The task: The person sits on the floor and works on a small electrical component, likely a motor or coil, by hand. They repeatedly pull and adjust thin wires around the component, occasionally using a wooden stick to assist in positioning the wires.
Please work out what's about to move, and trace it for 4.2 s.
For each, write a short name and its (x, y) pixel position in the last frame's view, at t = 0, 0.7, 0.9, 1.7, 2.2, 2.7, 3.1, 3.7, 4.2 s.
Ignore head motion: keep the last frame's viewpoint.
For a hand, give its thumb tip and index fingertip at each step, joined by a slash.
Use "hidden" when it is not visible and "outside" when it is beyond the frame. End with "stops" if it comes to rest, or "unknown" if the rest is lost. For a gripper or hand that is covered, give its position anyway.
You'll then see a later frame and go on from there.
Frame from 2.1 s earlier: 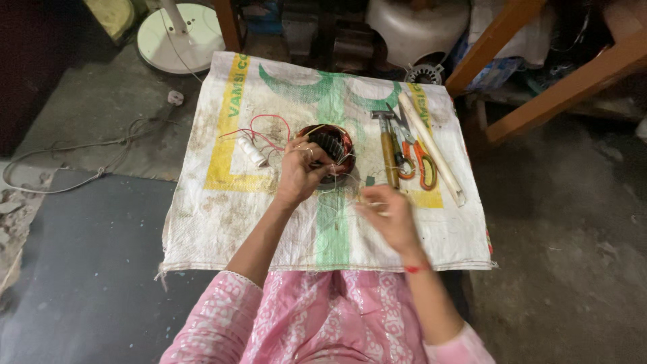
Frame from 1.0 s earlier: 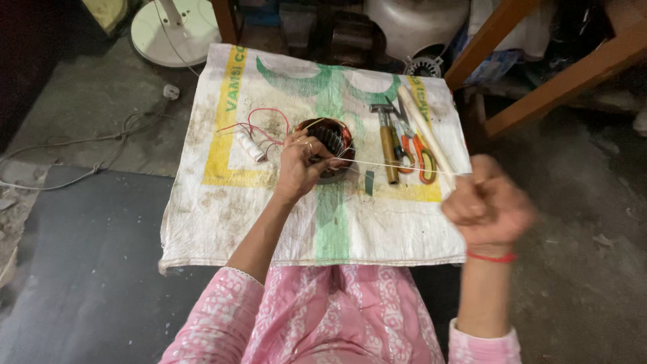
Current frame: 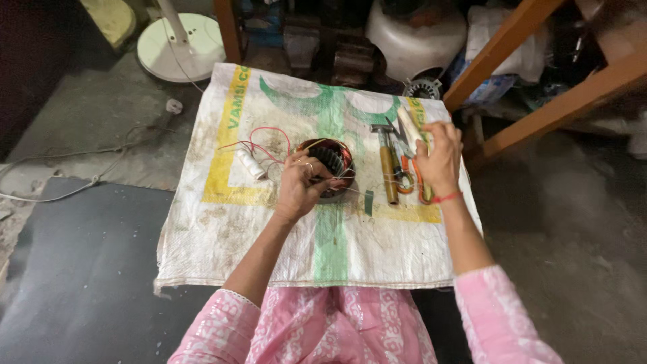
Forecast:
length of white binding thread: (376, 176) (372, 183) (374, 180) (390, 169) (355, 186) (375, 174) (356, 196) (417, 198) (453, 253)
right hand: (414, 140)/(418, 125) (386, 190)/(390, 191) (421, 187)/(417, 190) (476, 162)/(454, 174) (378, 172)/(368, 178) (402, 163)/(412, 157) (360, 211)/(371, 207) (501, 218)/(501, 218) (592, 295)/(592, 300)

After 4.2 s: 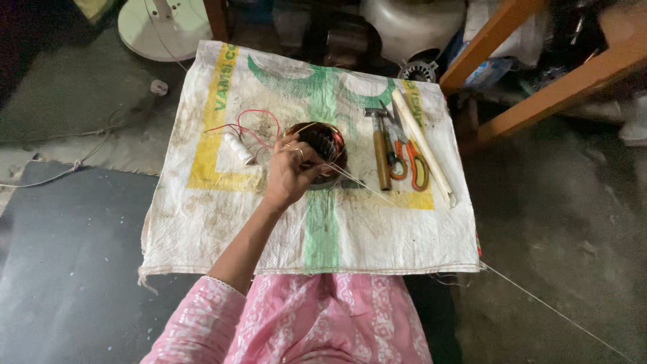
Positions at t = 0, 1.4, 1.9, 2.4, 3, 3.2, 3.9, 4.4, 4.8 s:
length of white binding thread: (445, 239) (374, 181) (401, 162) (357, 166) (350, 170) (352, 175) (346, 170) (361, 174) (363, 172)
right hand: (577, 279)/(578, 284) (418, 208)/(410, 213) (496, 127)/(477, 134) (383, 168)/(397, 167) (369, 168)/(379, 156) (378, 162)/(388, 154) (355, 179)/(359, 178) (418, 156)/(414, 162) (406, 168)/(411, 169)

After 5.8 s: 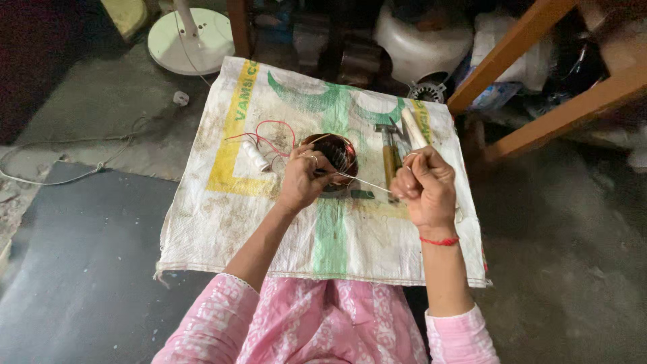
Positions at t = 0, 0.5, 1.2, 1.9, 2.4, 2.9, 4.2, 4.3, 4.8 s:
length of white binding thread: (364, 182) (370, 183) (347, 175) (342, 182) (344, 189) (352, 204) (342, 199) (343, 198) (345, 174)
right hand: (415, 158)/(405, 167) (414, 178)/(426, 189) (355, 175)/(358, 174) (343, 187)/(345, 191) (350, 203)/(355, 207) (359, 251)/(355, 248) (346, 217)/(346, 216) (346, 217)/(347, 216) (377, 151)/(368, 161)

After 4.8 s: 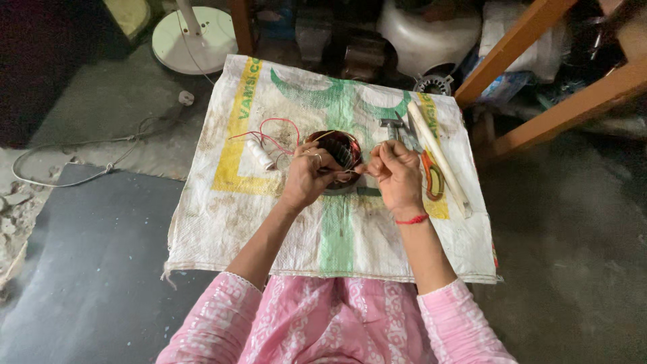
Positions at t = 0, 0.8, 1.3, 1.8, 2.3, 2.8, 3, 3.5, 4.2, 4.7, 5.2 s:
length of white binding thread: (351, 171) (347, 165) (347, 168) (340, 183) (343, 190) (345, 176) (346, 178) (347, 181) (346, 192) (346, 182) (345, 180)
left hand: (344, 176)/(336, 172) (350, 186)/(344, 171) (339, 179)/(342, 169) (336, 190)/(338, 180) (330, 189)/(338, 180) (334, 188)/(340, 179) (340, 193)/(340, 181) (339, 189)/(341, 183) (336, 192)/(341, 183) (341, 192)/(339, 183) (344, 191)/(338, 182)
right hand: (383, 146)/(374, 157) (353, 154)/(352, 159) (354, 169)/(360, 174) (347, 185)/(353, 188) (346, 199)/(353, 204) (352, 175)/(363, 175) (352, 179)/(363, 178) (353, 184)/(363, 181) (349, 201)/(359, 209) (354, 179)/(366, 180) (353, 174)/(364, 173)

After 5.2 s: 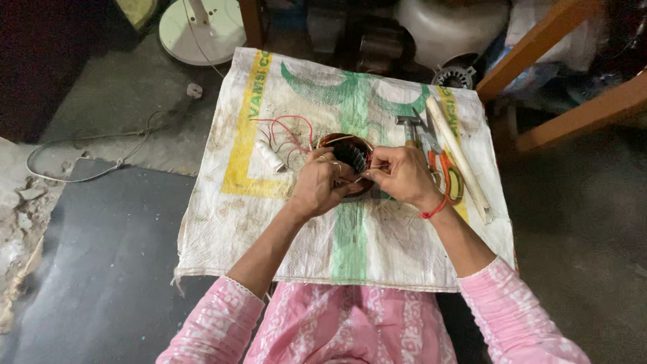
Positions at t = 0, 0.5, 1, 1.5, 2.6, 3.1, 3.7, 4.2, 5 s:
length of white binding thread: (357, 179) (355, 173) (358, 183) (359, 193) (378, 210) (386, 208) (381, 204) (378, 201) (384, 203)
left hand: (356, 190)/(350, 181) (357, 184)/(351, 175) (348, 178)/(347, 175) (354, 179)/(346, 176) stops
right hand: (366, 173)/(377, 172) (361, 170)/(372, 169) (359, 201)/(365, 206) (357, 236)/(360, 220) (414, 197)/(419, 193) (438, 191)/(445, 186) (434, 182)/(435, 180) (402, 193)/(400, 189) (406, 183)/(406, 181)

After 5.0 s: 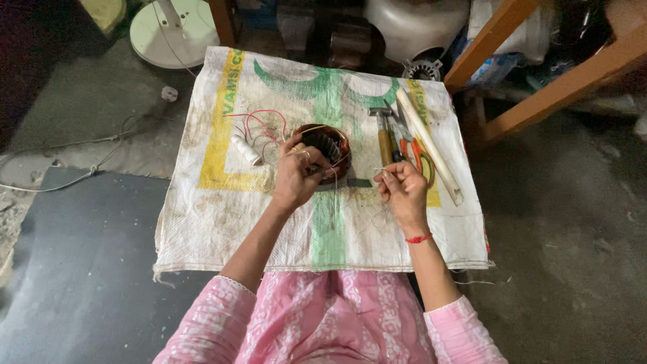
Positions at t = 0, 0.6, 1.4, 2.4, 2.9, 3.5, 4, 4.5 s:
length of white binding thread: (364, 194) (363, 192) (361, 190) (360, 187) (358, 184) (352, 184) stops
right hand: (384, 174)/(384, 173) (391, 176)/(385, 173) (377, 186)/(381, 183) (377, 180)/(386, 180) (371, 184)/(381, 182) (367, 182)/(377, 182) (360, 183)/(365, 181) (360, 181)/(361, 178)

